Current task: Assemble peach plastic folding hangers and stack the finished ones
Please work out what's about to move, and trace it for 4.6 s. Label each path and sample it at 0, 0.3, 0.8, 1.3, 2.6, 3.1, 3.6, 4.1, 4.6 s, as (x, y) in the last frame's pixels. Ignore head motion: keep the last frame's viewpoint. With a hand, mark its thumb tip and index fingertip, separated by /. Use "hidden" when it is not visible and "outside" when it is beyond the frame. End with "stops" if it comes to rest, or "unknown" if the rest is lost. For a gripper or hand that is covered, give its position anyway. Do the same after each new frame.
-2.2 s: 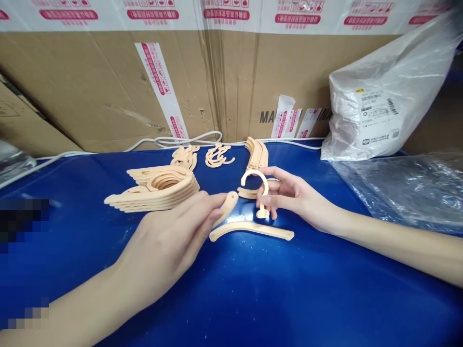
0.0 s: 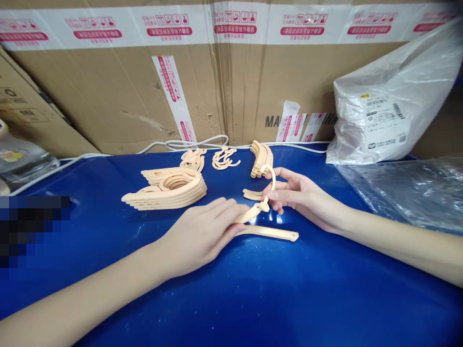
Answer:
left hand: (242, 225)/(247, 221) (242, 227)/(248, 219) (242, 227)/(250, 218) stops
right hand: (268, 196)/(266, 179) (268, 195)/(265, 177) (266, 198)/(265, 181) (267, 198)/(266, 183) (267, 200)/(258, 180) (266, 198)/(261, 180) (265, 199)/(261, 175) (266, 202)/(260, 173) (264, 205)/(258, 176)

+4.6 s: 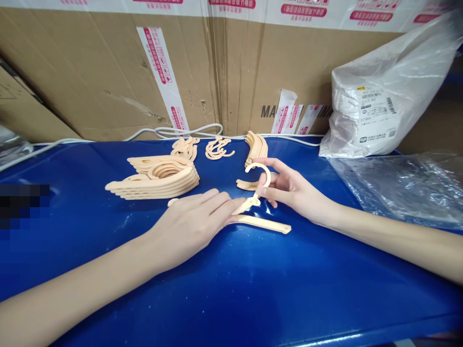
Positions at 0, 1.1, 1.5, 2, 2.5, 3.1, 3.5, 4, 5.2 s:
peach plastic hanger hook: (267, 173) (242, 163) (227, 165) (229, 172) (236, 176) (236, 170) (235, 171) (240, 167) (242, 173)
peach plastic hanger arm: (239, 208) (221, 209) (193, 236) (196, 237) (199, 241) (204, 235) (206, 233) (208, 231) (211, 232)
peach plastic hanger arm: (255, 222) (239, 222) (251, 208) (249, 208) (252, 211) (254, 212) (253, 214) stops
left hand: (237, 219)/(242, 202) (234, 210)/(232, 212) (232, 204)/(228, 212) (232, 196)/(239, 196) (238, 204)/(244, 203) (244, 202)/(242, 211) (244, 202)/(239, 210) (242, 201)/(252, 208) (243, 205)/(250, 208)
right hand: (256, 192)/(252, 163) (250, 220)/(244, 215) (261, 208)/(249, 209) (252, 215)/(246, 209) (250, 217)/(253, 212) (252, 216)/(255, 214) (252, 218)/(255, 215) (254, 215)/(254, 214) (254, 220)/(265, 221)

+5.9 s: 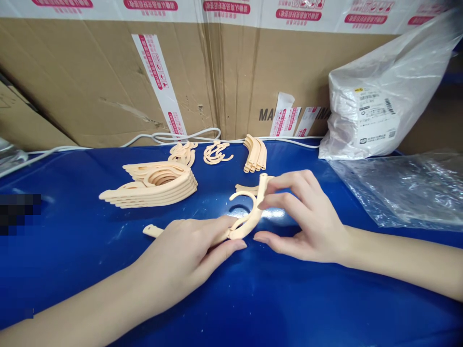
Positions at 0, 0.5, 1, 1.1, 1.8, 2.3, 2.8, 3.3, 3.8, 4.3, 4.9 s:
peach plastic hanger hook: (246, 194) (243, 192) (258, 193) (260, 190) (264, 184) (261, 187) (261, 188) (258, 192) (259, 190) (260, 188) (259, 185)
peach plastic hanger arm: (210, 239) (221, 244) (255, 226) (256, 218) (266, 209) (263, 210) (259, 210) (249, 245) (247, 239) (249, 222) (247, 219)
peach plastic hanger arm: (256, 210) (257, 202) (258, 181) (257, 177) (264, 172) (261, 179) (257, 182) (270, 187) (269, 180) (268, 178) (265, 175)
short curved peach hanger extension: (247, 189) (247, 189) (247, 189) (247, 189) (229, 217) (230, 220) (219, 226) (225, 212) (217, 208) (216, 215) (219, 222)
left hand: (241, 240)/(232, 244) (243, 249)/(241, 235) (238, 230)/(242, 221) (239, 227)/(246, 212) (239, 231)/(231, 203) (233, 226)/(226, 217) (229, 232)/(223, 222) (224, 214)/(223, 227) (221, 209)/(210, 225) (215, 218)/(205, 231) (223, 224)/(210, 235)
right hand: (255, 234)/(260, 211) (258, 215)/(250, 210) (277, 190)/(261, 196) (279, 185)/(264, 194) (277, 179)/(266, 181) (272, 181)/(261, 184) (255, 213)/(257, 206) (256, 250)/(254, 238) (257, 241)/(250, 231) (258, 227)/(255, 221) (257, 225)/(250, 216)

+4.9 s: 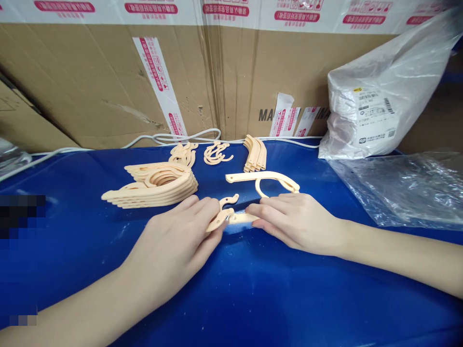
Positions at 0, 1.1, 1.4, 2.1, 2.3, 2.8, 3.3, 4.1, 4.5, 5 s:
left hand: (222, 223)/(209, 234) (232, 231)/(217, 225) (231, 231)/(214, 224) (222, 225)/(209, 228) (228, 228)/(216, 222) (230, 229)/(228, 216) (227, 226)/(214, 234) (231, 229)/(216, 220) (229, 225)/(220, 215) (231, 221)/(218, 229)

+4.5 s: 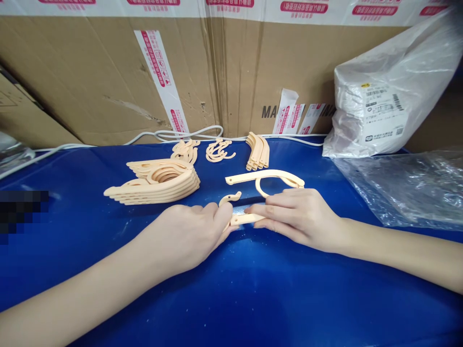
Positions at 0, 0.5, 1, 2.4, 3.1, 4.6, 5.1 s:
peach plastic hanger hook: (258, 184) (261, 183) (261, 182) (256, 189) (254, 192) (248, 196) (246, 197)
peach plastic hanger arm: (250, 219) (251, 219) (250, 218) (248, 221) (247, 223) (255, 219) (259, 240)
peach plastic hanger arm: (265, 173) (269, 169) (268, 169) (264, 178) (261, 181) (250, 183) (247, 183)
short curved peach hanger extension: (228, 224) (224, 213) (228, 213) hidden hidden (145, 229) (154, 224)
left hand: (233, 222)/(224, 212) (235, 219)/(221, 226) (232, 216)/(221, 231) (238, 227)/(222, 216) (234, 229)/(218, 233) (229, 230)/(223, 234) (233, 258)/(221, 257)
right hand: (259, 224)/(248, 212) (260, 223)/(250, 211) (261, 223)/(248, 210) (259, 226)/(247, 215) (258, 228)/(243, 218) (271, 203)/(270, 206) (264, 200)/(257, 200)

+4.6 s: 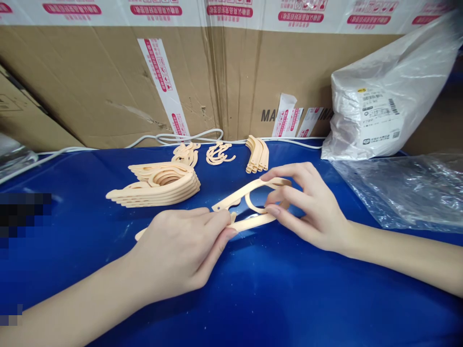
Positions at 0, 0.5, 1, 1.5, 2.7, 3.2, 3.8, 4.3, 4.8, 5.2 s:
peach plastic hanger hook: (248, 200) (245, 200) (248, 191) (253, 179) (254, 171) (253, 171) (244, 193) (242, 202) (242, 192) (229, 205)
peach plastic hanger arm: (255, 222) (258, 242) (261, 239) (258, 231) (251, 228) (253, 228) (258, 222) (256, 228) (248, 228) (214, 245)
peach plastic hanger arm: (250, 187) (247, 187) (253, 179) (261, 169) (265, 164) (264, 163) (250, 180) (247, 184) (252, 184) (240, 209)
short curved peach hanger extension: (148, 231) (157, 226) (204, 194) (252, 207) (253, 217) (240, 222) (224, 230) (221, 233) (223, 202) (221, 196)
left hand: (230, 232)/(224, 237) (234, 259)/(221, 259) (224, 249)/(239, 240) (221, 224)/(235, 227) (232, 235)/(232, 233) (232, 234)/(237, 231) (218, 213)/(229, 208) (221, 212)/(204, 225) (229, 215)/(211, 212) (218, 208)/(212, 206)
right hand: (270, 206)/(269, 209) (263, 203)/(257, 203) (264, 196)/(257, 196) (271, 186)/(260, 186) (274, 180)/(263, 182) (274, 181)/(263, 185) (272, 199)/(261, 208) (269, 208)/(259, 214) (258, 232)/(250, 217) (260, 284)/(222, 235)

